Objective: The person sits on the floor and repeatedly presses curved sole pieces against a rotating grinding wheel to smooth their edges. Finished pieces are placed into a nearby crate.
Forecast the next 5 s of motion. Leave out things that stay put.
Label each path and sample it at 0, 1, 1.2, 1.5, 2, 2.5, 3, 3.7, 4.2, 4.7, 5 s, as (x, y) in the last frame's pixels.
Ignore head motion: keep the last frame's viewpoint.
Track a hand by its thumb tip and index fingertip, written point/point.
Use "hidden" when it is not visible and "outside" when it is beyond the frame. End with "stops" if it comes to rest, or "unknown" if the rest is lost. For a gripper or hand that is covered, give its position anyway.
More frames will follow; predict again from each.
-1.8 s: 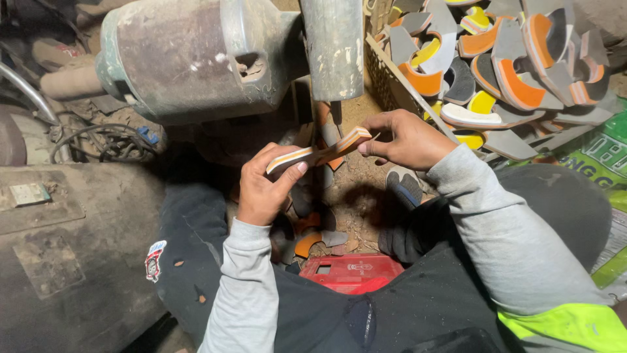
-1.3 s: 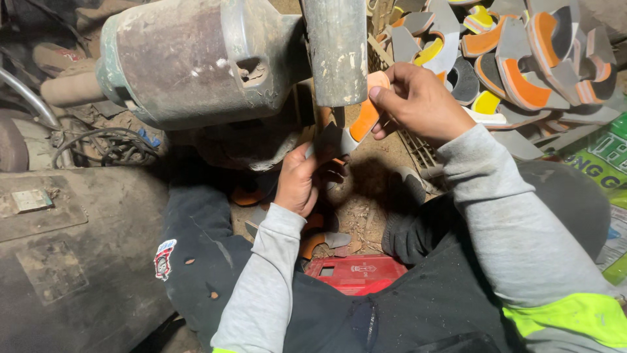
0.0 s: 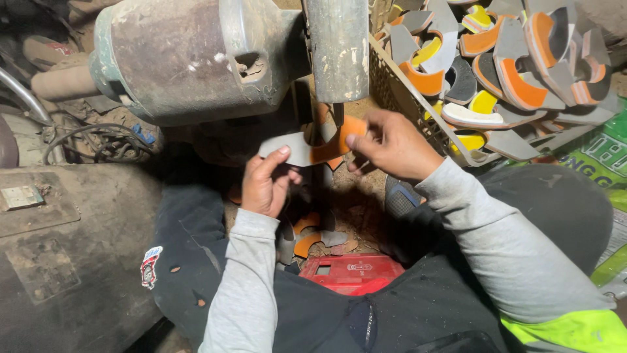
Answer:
curved orange and grey sole piece: (315, 152) (345, 126) (344, 126) (344, 127) (327, 140) (306, 157) (342, 130) (346, 125) (342, 127) (329, 141) (322, 149)
left hand: (284, 149)/(290, 145) (315, 140)/(335, 137) (315, 139)/(335, 135) (311, 142)/(328, 137) (302, 146)/(312, 141) (284, 152)/(290, 150) (314, 147)/(329, 137) (323, 142)/(342, 135) (315, 143)/(336, 136) (307, 151)/(316, 143) (299, 153)/(306, 145)
right hand: (349, 139)/(355, 140) (369, 83)/(381, 92) (372, 82)/(379, 89) (368, 87)/(375, 94) (356, 105)/(362, 108) (351, 162)/(351, 158) (373, 93)/(384, 101) (377, 77)/(385, 83) (373, 84)/(379, 88) (358, 104)/(362, 103) (354, 123)/(362, 123)

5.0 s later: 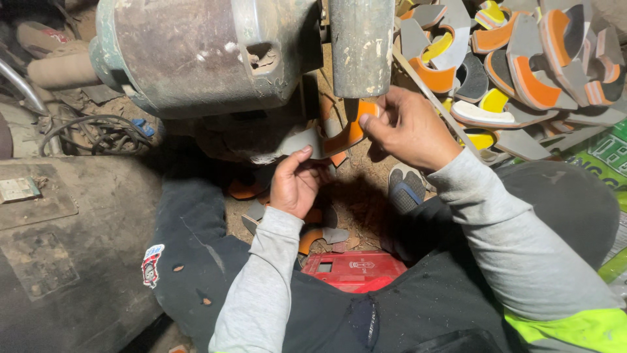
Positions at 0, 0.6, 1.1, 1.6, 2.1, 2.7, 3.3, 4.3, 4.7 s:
curved orange and grey sole piece: (328, 145) (348, 132) (353, 119) (334, 134) (327, 145) (336, 136) (329, 148) (339, 133) (325, 158)
left hand: (304, 149)/(311, 141) (322, 145)/(335, 139) (331, 137)/(347, 130) (313, 143)/(323, 140) (303, 147)/(310, 145) (315, 143)/(320, 139) (308, 152)/(314, 144) (317, 143)/(331, 141) (306, 174)/(307, 156)
right hand: (363, 120)/(370, 120) (387, 104)/(392, 105) (388, 78)/(398, 81) (370, 103)/(373, 100) (361, 127)/(374, 127) (377, 113)/(387, 115) (364, 126)/(376, 126) (374, 101)/(379, 91) (369, 150)/(364, 139)

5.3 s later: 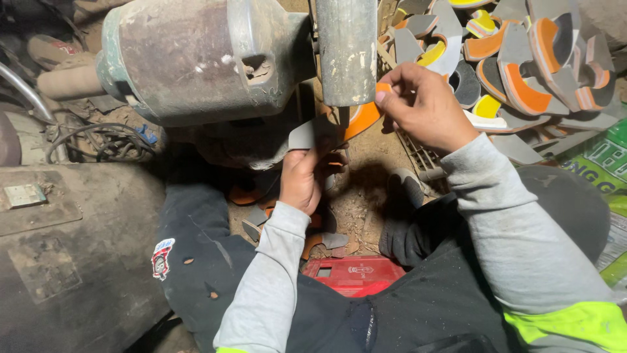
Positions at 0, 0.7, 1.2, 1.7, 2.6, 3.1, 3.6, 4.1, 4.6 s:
curved orange and grey sole piece: (344, 128) (319, 161) (353, 135) (347, 132) (334, 152) (333, 154) (332, 156) (346, 133) (333, 150)
left hand: (321, 143)/(332, 139) (298, 175)/(298, 160) (318, 149)/(334, 140) (315, 145)/(330, 137) (305, 156)/(316, 146) (306, 159)/(318, 149) (301, 158)/(303, 145) (313, 143)/(325, 135) (307, 153)/(318, 146)
right hand: (377, 97)/(380, 93) (359, 159)/(358, 147) (385, 94)/(386, 107) (381, 92)/(379, 103) (359, 124)/(360, 125) (361, 126)/(361, 127) (369, 144)/(377, 145) (373, 103)/(380, 114) (360, 125)/(368, 127)

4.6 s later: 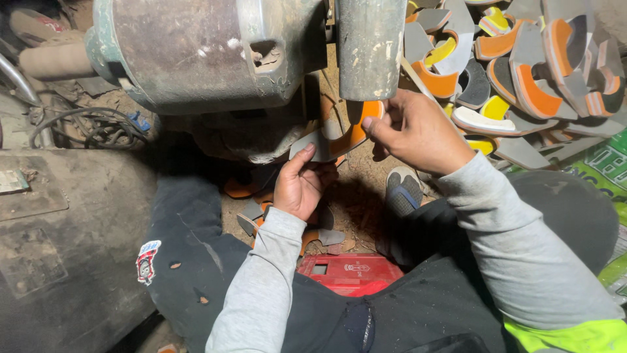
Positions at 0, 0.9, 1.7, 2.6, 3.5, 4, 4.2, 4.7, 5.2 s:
curved orange and grey sole piece: (335, 146) (328, 165) (377, 173) outside (451, 38) stops
curved black, grey and orange sole piece: hidden hidden hidden hidden hidden hidden (362, 176) (383, 193) (396, 141)
left hand: (308, 148)/(319, 141) (309, 184)/(306, 167) (378, 211)/(374, 208) (345, 221)/(344, 203) (308, 188)/(287, 176) (340, 191)/(331, 179) (377, 189)/(375, 180) (371, 168)/(376, 164) (410, 160)/(417, 160)
right hand: (366, 122)/(374, 124) (382, 168)/(370, 151) (422, 132)/(407, 130) outside (473, 108)/(480, 96) (411, 129)/(419, 103) (385, 172)/(370, 135) (382, 157)/(369, 149) (373, 92)/(369, 95)

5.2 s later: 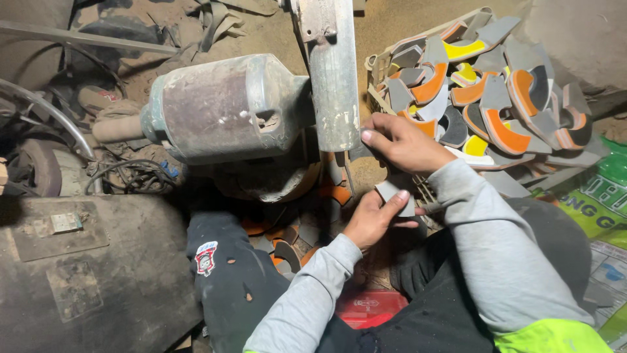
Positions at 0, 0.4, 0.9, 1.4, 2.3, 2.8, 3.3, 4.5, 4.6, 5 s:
curved black, grey and orange sole piece: (389, 176) (388, 176) (391, 180) (390, 181) (373, 182) (389, 179) (367, 183) (378, 176) stops
left hand: (403, 193)/(412, 194) (398, 186)/(410, 193) (403, 199)/(412, 204) (404, 197)/(413, 204) (392, 211)/(392, 212) (401, 192)/(411, 198) (384, 211)/(379, 207) (418, 190)/(409, 180) (419, 189)/(406, 176) (423, 189)/(411, 176)
right hand: (364, 137)/(362, 139) (359, 127)/(359, 126) (360, 141)/(360, 133) (358, 133)/(351, 122) (369, 156)/(360, 146) (358, 128)/(348, 113) (366, 157)/(354, 147) (371, 172)/(364, 134) (369, 171)/(363, 132) (365, 166)/(361, 128)

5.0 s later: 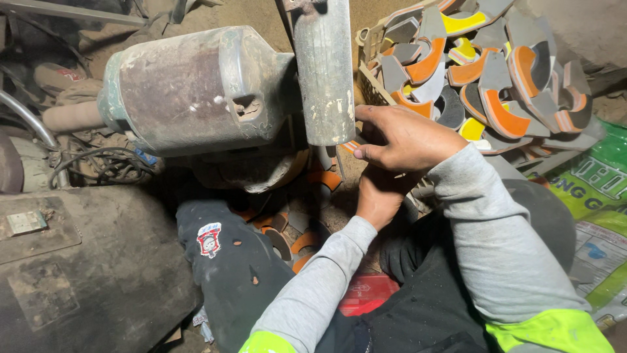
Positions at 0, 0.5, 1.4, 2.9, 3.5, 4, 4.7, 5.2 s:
curved black, grey and orange sole piece: (372, 162) (372, 163) (359, 160) (354, 159) (367, 163) (376, 164) (374, 163) (363, 167)
left hand: (417, 175)/(404, 162) (401, 188)/(401, 167) (365, 180)/(377, 171) (359, 179)/(372, 175) (396, 192)/(392, 174) (397, 199)/(378, 182) (407, 192)/(399, 176) (391, 195)/(393, 178)
right hand: (357, 154)/(353, 112) (355, 129)/(346, 107) (343, 116)/(356, 101) (346, 122)/(347, 100) (361, 146)/(345, 114) (390, 160)/(365, 136) (359, 149)/(353, 126) (352, 137)/(345, 108)

